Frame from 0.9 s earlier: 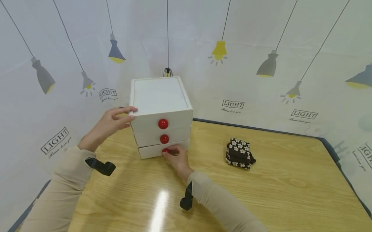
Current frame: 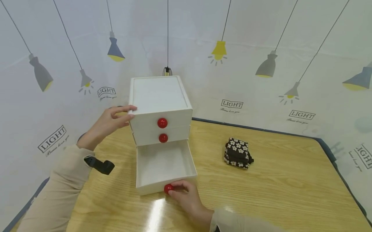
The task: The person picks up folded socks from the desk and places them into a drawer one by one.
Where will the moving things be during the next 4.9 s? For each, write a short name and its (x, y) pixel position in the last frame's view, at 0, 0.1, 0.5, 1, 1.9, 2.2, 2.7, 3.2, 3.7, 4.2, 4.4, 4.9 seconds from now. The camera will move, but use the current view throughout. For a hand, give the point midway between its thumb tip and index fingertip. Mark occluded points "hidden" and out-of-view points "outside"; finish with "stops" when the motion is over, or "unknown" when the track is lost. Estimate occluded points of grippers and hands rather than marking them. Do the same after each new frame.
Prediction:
folded dark floral socks: (238, 154) (238, 154) (238, 154) (238, 154) (237, 154) (237, 154) (237, 154) (235, 153) (218, 152) (185, 156) (175, 158) (164, 164)
right hand: (170, 186) (171, 188) (179, 188) (233, 144) (243, 148) (243, 148) (243, 146) (240, 147) (223, 144) (193, 146) (184, 149) (171, 154)

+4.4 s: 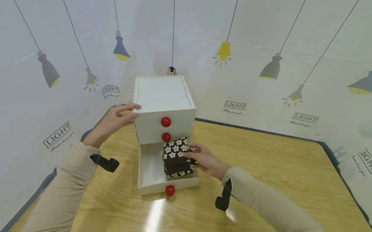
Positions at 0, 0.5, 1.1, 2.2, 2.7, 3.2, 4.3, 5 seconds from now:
white plastic drawer with red knob: (169, 186) (169, 186) (169, 186) (169, 186) (169, 186) (166, 185) (165, 149) (165, 147)
folded dark floral socks: (178, 157) (166, 163) (166, 163) (168, 163) (168, 163) (168, 163) hidden hidden
right hand: (186, 148) (174, 153) (174, 151) (177, 174) (175, 189) (170, 186) (167, 149) (167, 147)

